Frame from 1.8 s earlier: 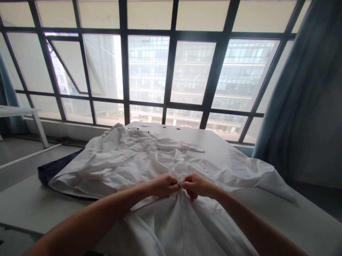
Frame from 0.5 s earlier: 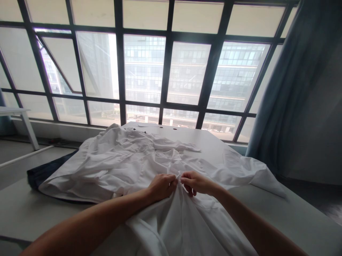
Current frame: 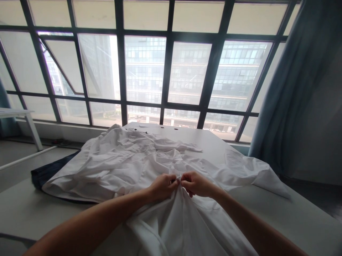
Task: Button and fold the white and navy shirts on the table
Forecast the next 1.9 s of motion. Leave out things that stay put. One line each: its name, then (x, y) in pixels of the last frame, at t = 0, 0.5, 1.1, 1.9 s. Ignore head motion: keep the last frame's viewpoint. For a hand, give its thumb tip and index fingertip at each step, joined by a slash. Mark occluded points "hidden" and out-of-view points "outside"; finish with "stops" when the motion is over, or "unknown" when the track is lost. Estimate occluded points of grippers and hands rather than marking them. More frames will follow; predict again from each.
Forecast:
left hand: (178, 182)/(173, 187) (178, 182)/(172, 185) (179, 183)/(172, 187) (162, 173)/(155, 175)
right hand: (181, 185)/(183, 187) (182, 188)/(183, 190) (184, 186)/(184, 187) (197, 189)/(200, 191)

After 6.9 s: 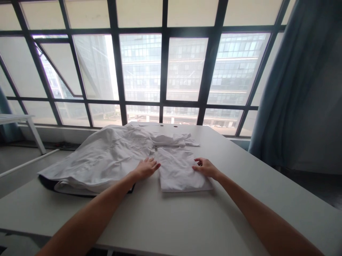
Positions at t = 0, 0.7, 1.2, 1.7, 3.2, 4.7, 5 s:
white button-up shirt: (181, 169) (189, 152) (175, 202) (179, 200) (171, 198) (179, 208) (178, 206)
left hand: (160, 165)/(156, 163) (148, 149)/(150, 148) (177, 191)/(180, 186) (152, 179)/(147, 178) (106, 131)/(110, 128) (172, 181)/(172, 182) (174, 181)/(174, 179)

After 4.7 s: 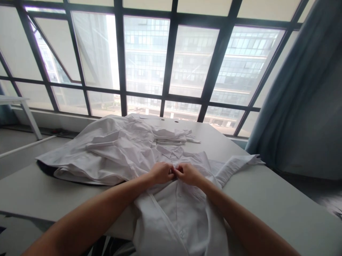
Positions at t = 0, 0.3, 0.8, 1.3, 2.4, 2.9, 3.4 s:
white button-up shirt: (179, 199) (178, 197) (179, 197) (179, 196) (181, 196) (181, 195) (181, 192)
left hand: (174, 174)/(173, 174) (176, 173)/(175, 172) (176, 172)/(175, 173) (176, 170)/(176, 173) (178, 163)/(176, 169) (175, 163)/(176, 166) (157, 149)/(158, 151)
right hand: (174, 169)/(179, 175) (178, 170)/(179, 173) (180, 170)/(179, 173) (182, 170)/(183, 172) (178, 163)/(177, 166) (179, 165)/(178, 168) (202, 155)/(201, 157)

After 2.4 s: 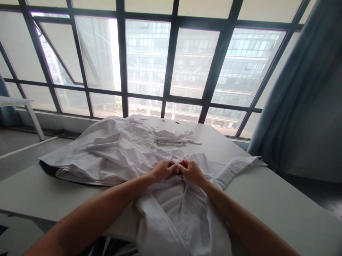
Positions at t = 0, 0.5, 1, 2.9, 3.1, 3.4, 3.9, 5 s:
white button-up shirt: (181, 199) (181, 198) (180, 194) (124, 134) (124, 134) (124, 134) (124, 134) (151, 164)
left hand: (178, 165)/(176, 171) (175, 165)/(176, 168) (157, 151)/(158, 153) unknown
right hand: (178, 165)/(177, 168) (179, 167)/(178, 170) (202, 157)/(202, 159) (171, 154)/(173, 144) (174, 160)/(176, 154) (181, 163)/(180, 157) (188, 166)/(186, 160) (188, 166)/(186, 154)

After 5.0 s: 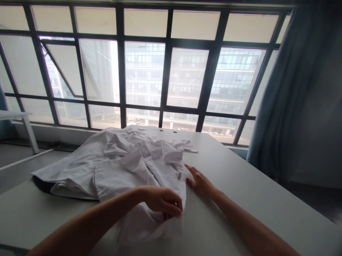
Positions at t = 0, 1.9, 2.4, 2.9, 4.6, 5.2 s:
white button-up shirt: (144, 181) (160, 195) (141, 212) (116, 124) (111, 159) (111, 159)
left hand: (183, 217)/(177, 216) (147, 168)/(146, 167) unknown
right hand: (186, 178)/(184, 165) (199, 182)/(198, 167) (204, 209)/(205, 207) (167, 134)/(171, 120) (189, 174)/(189, 172) (188, 173)/(187, 173)

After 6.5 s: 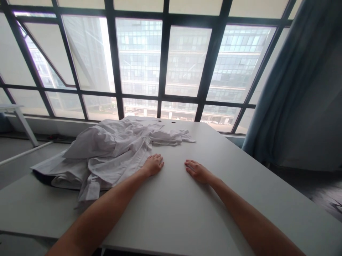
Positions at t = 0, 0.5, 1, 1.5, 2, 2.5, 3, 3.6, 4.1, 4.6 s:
white button-up shirt: (110, 153) (110, 153) (110, 153) (110, 153) (108, 148) (110, 149) (110, 150) (161, 177) (164, 177) (177, 174)
left hand: (163, 163)/(163, 159) (165, 165)/(166, 160) (164, 169)/(167, 163) (164, 164)/(166, 161) (133, 149)/(131, 149) (138, 145)/(137, 148) (138, 146)/(137, 148) (184, 185)/(185, 190) (143, 155)/(139, 157) (140, 153)/(138, 144)

